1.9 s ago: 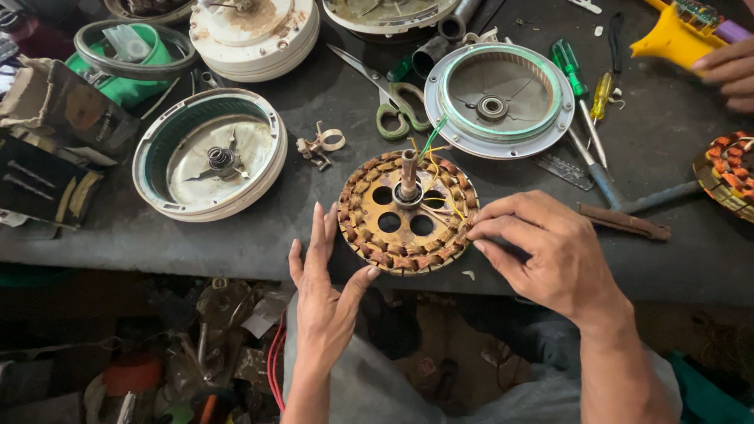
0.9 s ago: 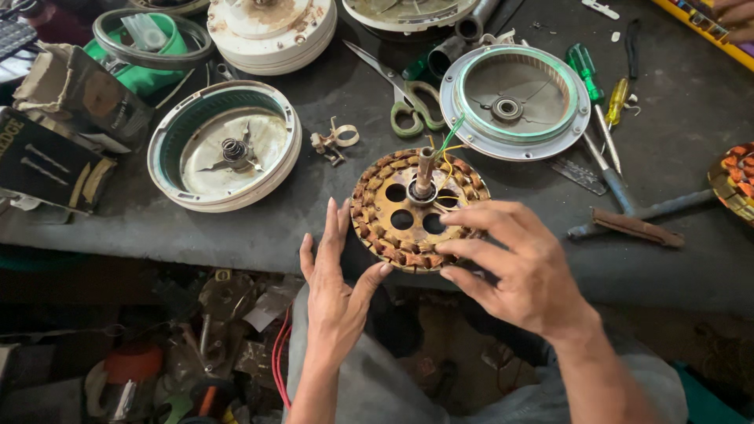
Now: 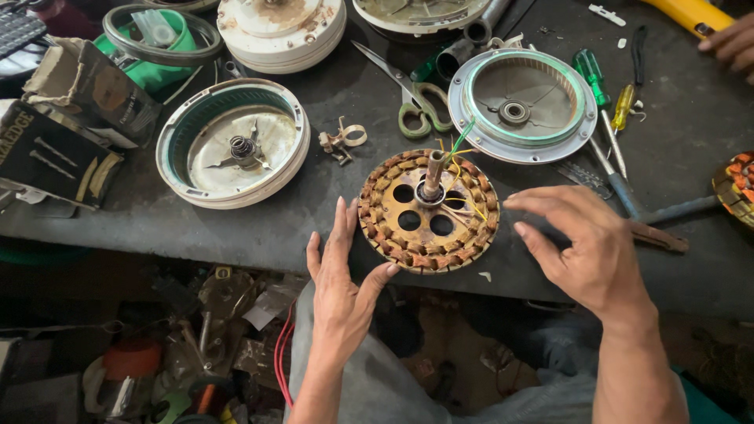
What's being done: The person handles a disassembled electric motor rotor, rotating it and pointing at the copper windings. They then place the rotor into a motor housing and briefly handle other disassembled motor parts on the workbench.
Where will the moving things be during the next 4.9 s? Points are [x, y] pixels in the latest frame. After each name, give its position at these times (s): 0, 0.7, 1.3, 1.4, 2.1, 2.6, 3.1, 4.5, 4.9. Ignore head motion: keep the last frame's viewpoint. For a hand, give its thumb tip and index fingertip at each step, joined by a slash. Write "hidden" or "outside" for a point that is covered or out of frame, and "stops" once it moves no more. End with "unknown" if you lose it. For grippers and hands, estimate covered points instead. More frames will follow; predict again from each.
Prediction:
right hand: [515, 227]/[514, 202] [497, 252]/[508, 233] [503, 247]/[507, 229] [504, 248]/[508, 230] [511, 252]/[514, 235] [464, 282]/[468, 257] [434, 290]/[437, 279] [436, 284]/[443, 276] [435, 279]/[445, 267]

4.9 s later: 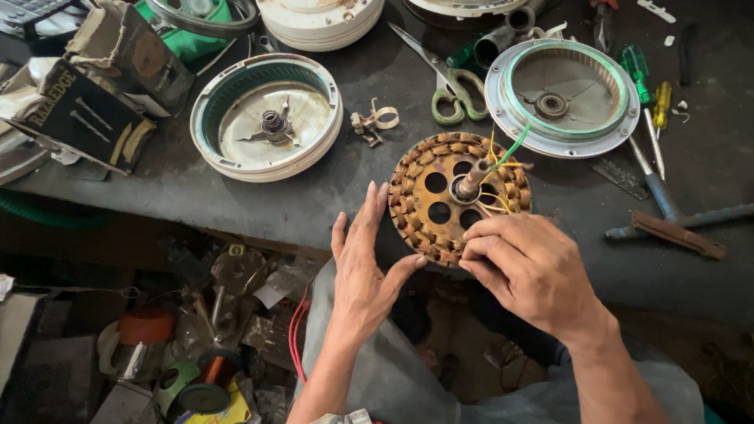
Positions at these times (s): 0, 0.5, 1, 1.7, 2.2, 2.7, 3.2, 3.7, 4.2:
round motor rotor with brown copper windings, shaft and green and yellow wires: [459, 200] [460, 198] [464, 193] [482, 169] [484, 165] [482, 163] [480, 164] [475, 162] [475, 161]
left hand: [420, 258]/[367, 185] [446, 262]/[373, 180] [447, 251]/[388, 172] [485, 211]/[387, 119] [472, 203]/[387, 123] [463, 195]/[384, 125] [462, 197]/[383, 125] [452, 193]/[379, 123] [453, 194]/[378, 124]
right hand: [463, 263]/[475, 251] [470, 248]/[484, 238] [472, 236]/[487, 224] [511, 210]/[535, 166] [507, 209]/[536, 167] [505, 206]/[538, 163] [502, 209]/[538, 164] [468, 202]/[492, 162] [467, 199]/[492, 163]

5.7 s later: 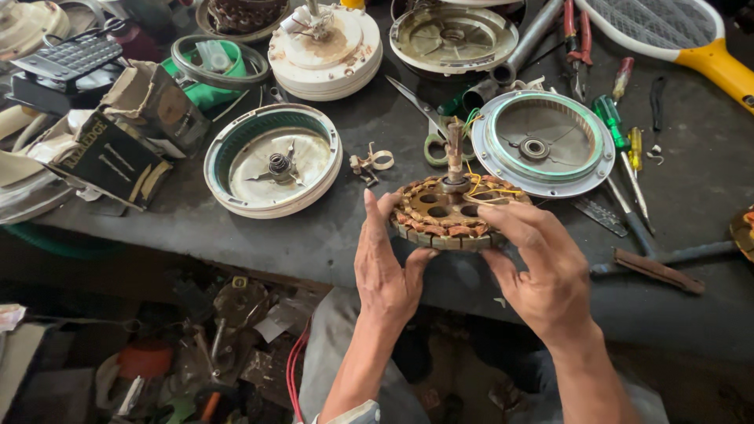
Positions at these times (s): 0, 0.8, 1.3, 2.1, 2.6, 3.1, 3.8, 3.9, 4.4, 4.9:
round motor rotor with brown copper windings, shaft and green and yellow wires: [457, 212] [444, 212] [443, 215] [453, 225] stops
left hand: [436, 242]/[364, 195] [436, 251]/[347, 188] [437, 253]/[343, 188] [457, 274]/[356, 193] [448, 277]/[373, 204] stops
right hand: [476, 249]/[487, 205] [492, 230]/[498, 204] [486, 240]/[494, 212] [506, 268]/[514, 233] [506, 282]/[511, 246] [493, 298]/[489, 280] [475, 278]/[480, 268] [475, 288]/[473, 272] [520, 318]/[502, 290] [498, 349]/[481, 280]

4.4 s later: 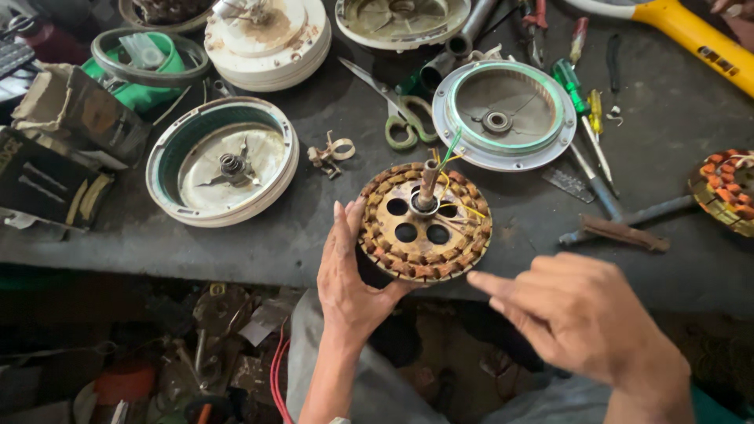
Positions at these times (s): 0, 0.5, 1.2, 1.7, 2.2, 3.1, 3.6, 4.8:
right hand: [495, 307]/[475, 280] [477, 339]/[453, 270] [472, 356]/[456, 273] [501, 240]/[498, 209] [498, 227]/[492, 205] [503, 217]/[489, 208] [476, 282]/[461, 262] [482, 313]/[461, 280]

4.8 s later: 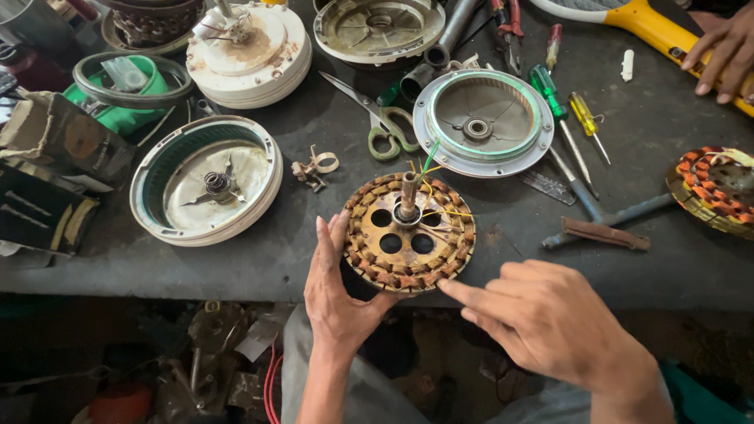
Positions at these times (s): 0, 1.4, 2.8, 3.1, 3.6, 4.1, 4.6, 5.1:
right hand: [468, 321]/[447, 289] [483, 328]/[462, 262] [462, 334]/[451, 267] [465, 330]/[450, 264] [463, 330]/[446, 266] [425, 363]/[397, 286] [453, 352]/[434, 281] [464, 341]/[446, 261]

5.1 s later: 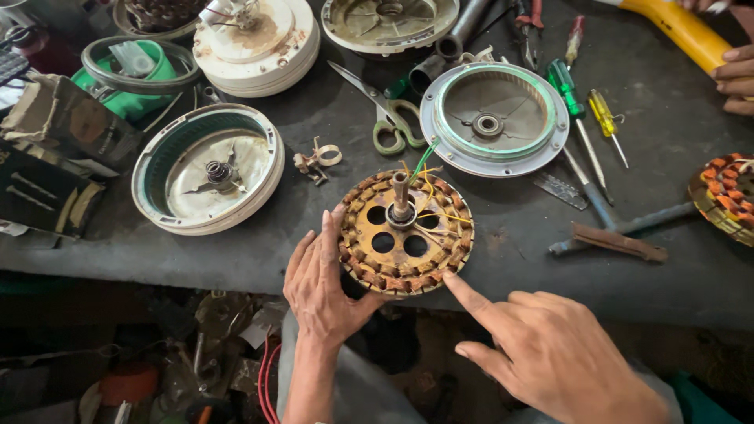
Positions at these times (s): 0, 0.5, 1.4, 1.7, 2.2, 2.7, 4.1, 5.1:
right hand: [463, 350]/[449, 266] [463, 349]/[447, 266] [460, 326]/[440, 272] [461, 323]/[442, 273] [478, 260]/[472, 231] [464, 247]/[458, 228] [470, 250]/[461, 227] [468, 244]/[452, 217]

